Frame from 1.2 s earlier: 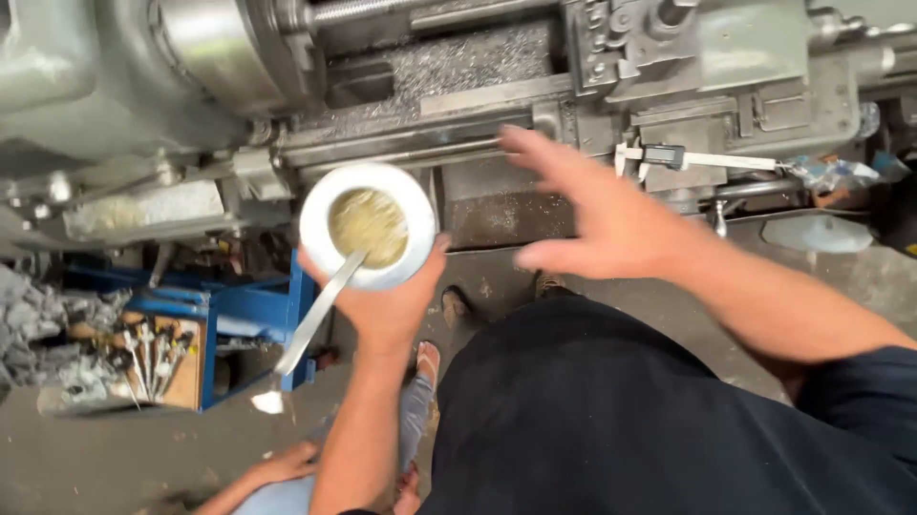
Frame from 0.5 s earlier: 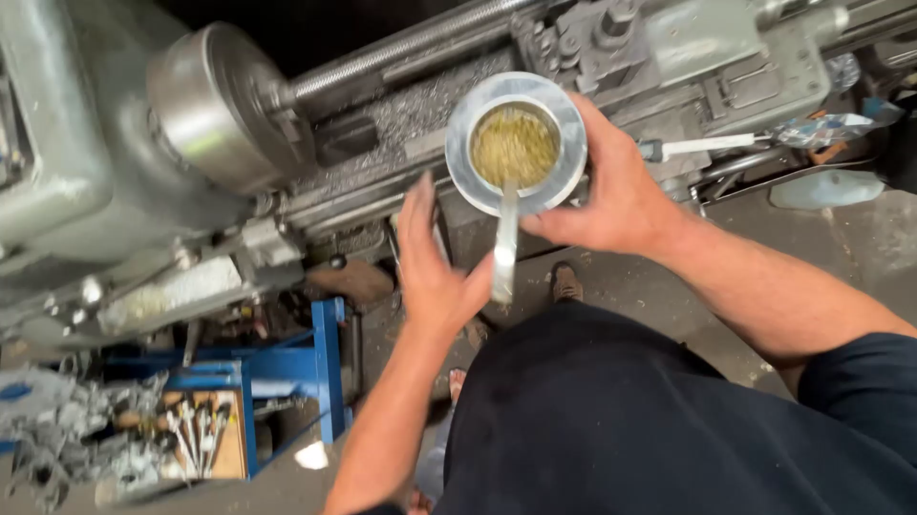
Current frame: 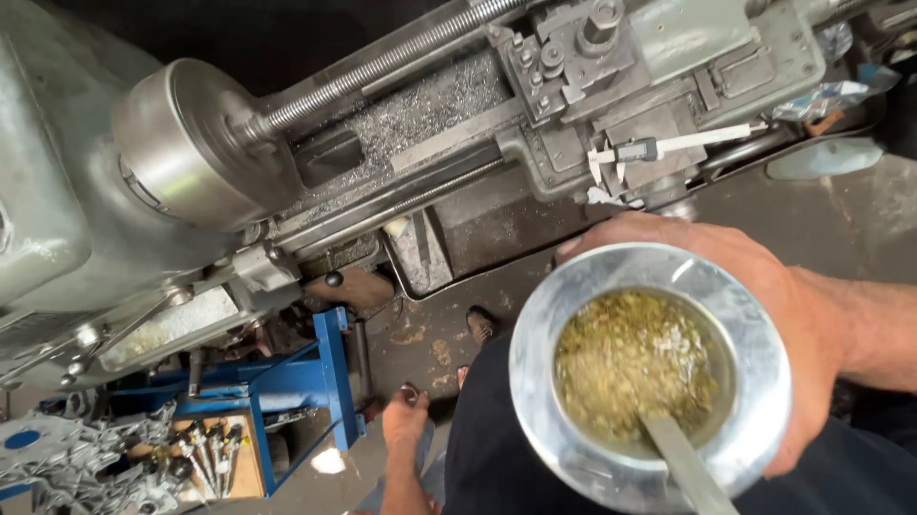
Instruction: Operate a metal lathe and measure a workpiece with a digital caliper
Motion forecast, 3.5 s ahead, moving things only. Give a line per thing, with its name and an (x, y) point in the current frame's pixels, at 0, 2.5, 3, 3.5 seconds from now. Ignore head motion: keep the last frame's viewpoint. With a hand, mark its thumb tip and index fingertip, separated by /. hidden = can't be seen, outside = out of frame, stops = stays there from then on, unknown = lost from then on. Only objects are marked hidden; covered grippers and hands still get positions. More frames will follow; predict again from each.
left hand: (424, 392)/(415, 397) (553, 118)/(552, 49) (554, 119)/(555, 49) (560, 118)/(562, 46)

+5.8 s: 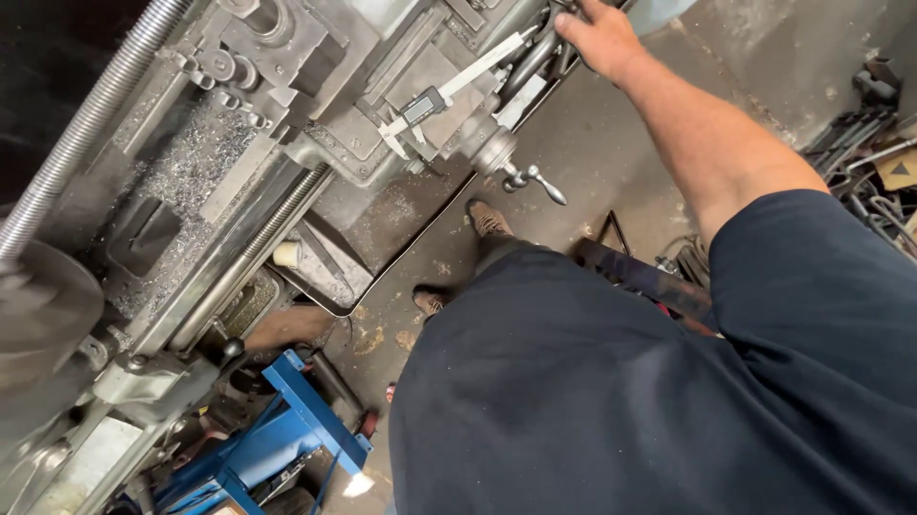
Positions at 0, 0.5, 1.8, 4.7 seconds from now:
right hand: (562, 17)/(569, 5) (527, 47)/(548, 4) (525, 49)/(551, 11) (543, 42)/(562, 42)

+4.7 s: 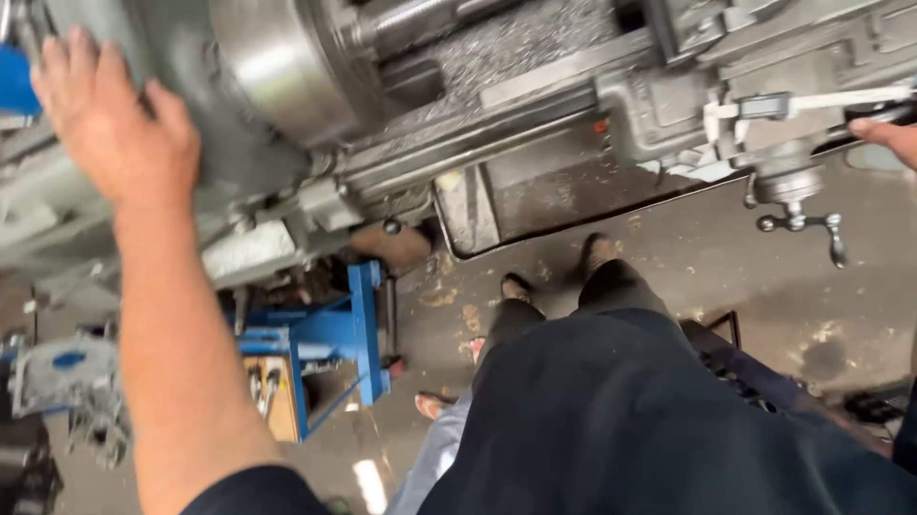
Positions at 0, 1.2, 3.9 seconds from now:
left hand: (155, 89)/(114, 48) (130, 104)/(99, 83) (125, 146)/(113, 116)
right hand: (845, 120)/(854, 130) (816, 143)/(881, 106) (815, 146)/(876, 120)

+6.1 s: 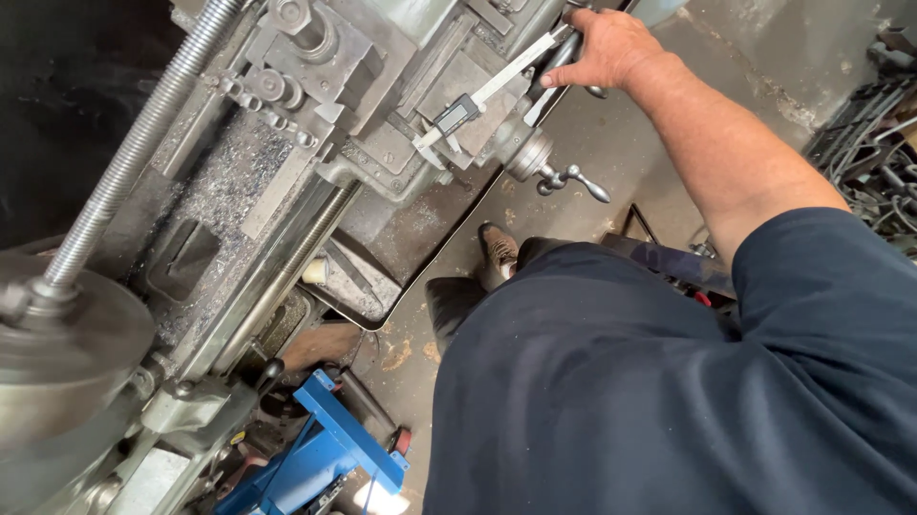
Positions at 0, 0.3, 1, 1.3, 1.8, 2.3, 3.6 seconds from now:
right hand: (542, 84)/(566, 23) (540, 66)/(563, 9) (540, 65)/(576, 15) (539, 67)/(572, 11) (538, 69)/(569, 10) stops

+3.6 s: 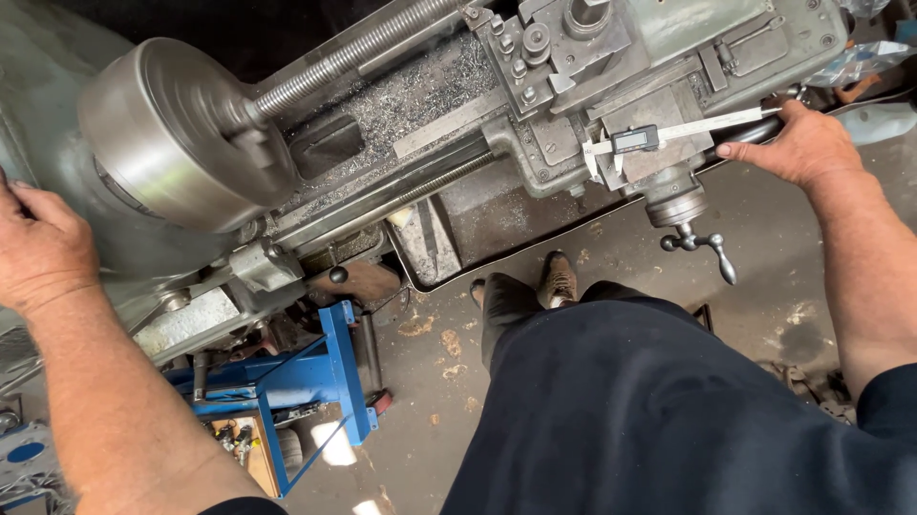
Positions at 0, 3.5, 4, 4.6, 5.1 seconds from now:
right hand: (719, 148)/(778, 111) (752, 122)/(789, 99) (723, 133)/(772, 113) stops

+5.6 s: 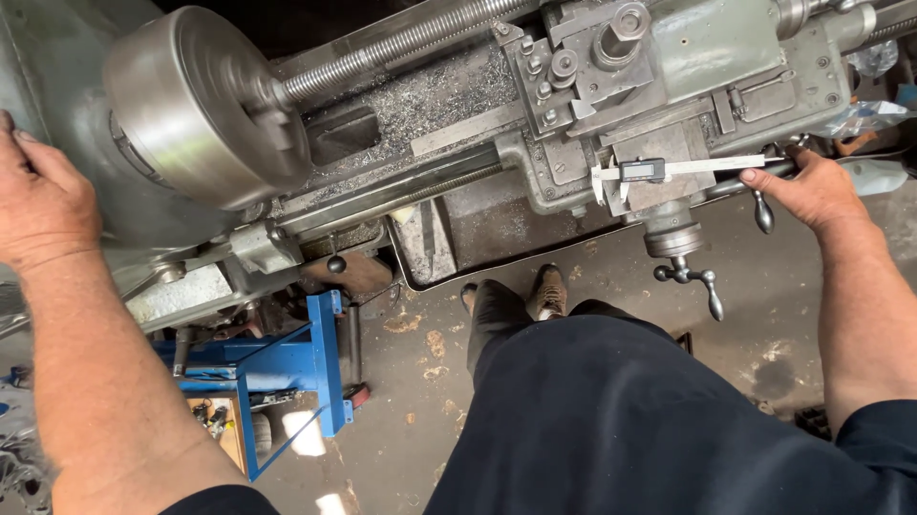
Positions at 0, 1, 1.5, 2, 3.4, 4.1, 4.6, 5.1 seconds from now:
right hand: (743, 172)/(797, 152) (739, 175)/(783, 151) (737, 175)/(784, 150) (736, 176)/(781, 149) (735, 175)/(777, 148) stops

